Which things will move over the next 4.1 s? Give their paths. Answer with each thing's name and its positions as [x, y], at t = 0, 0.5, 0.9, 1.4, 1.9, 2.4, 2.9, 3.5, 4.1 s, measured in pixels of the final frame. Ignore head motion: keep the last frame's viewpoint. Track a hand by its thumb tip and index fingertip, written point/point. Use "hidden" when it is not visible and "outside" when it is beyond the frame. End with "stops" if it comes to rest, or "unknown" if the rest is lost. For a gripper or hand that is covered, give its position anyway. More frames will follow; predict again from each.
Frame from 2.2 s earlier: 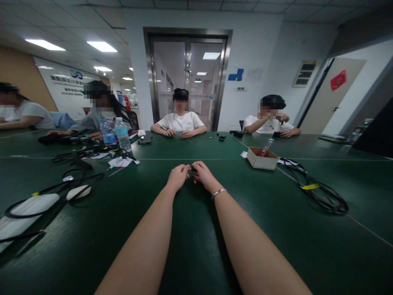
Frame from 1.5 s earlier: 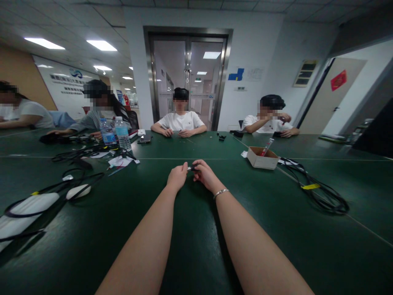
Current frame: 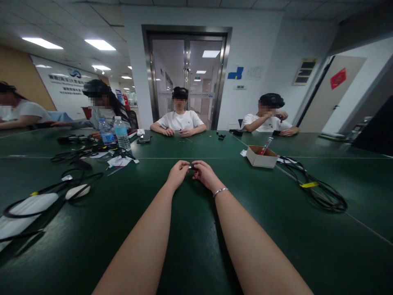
left hand: [188, 165]/[189, 165] [187, 166]/[190, 165] [188, 165]/[189, 164] [190, 167]/[190, 165] [189, 167]/[190, 164] [190, 168]/[190, 163] [196, 171]/[194, 164] [193, 167]/[191, 166] [186, 161]/[183, 174]

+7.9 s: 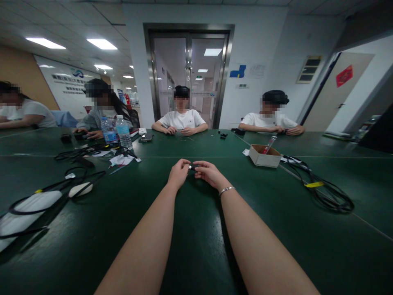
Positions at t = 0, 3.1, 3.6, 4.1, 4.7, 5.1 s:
right hand: [194, 170]/[194, 164] [191, 179]/[192, 174] [192, 179]/[192, 174] [193, 176]/[192, 171] [194, 176]/[193, 171] [199, 174]/[195, 167]

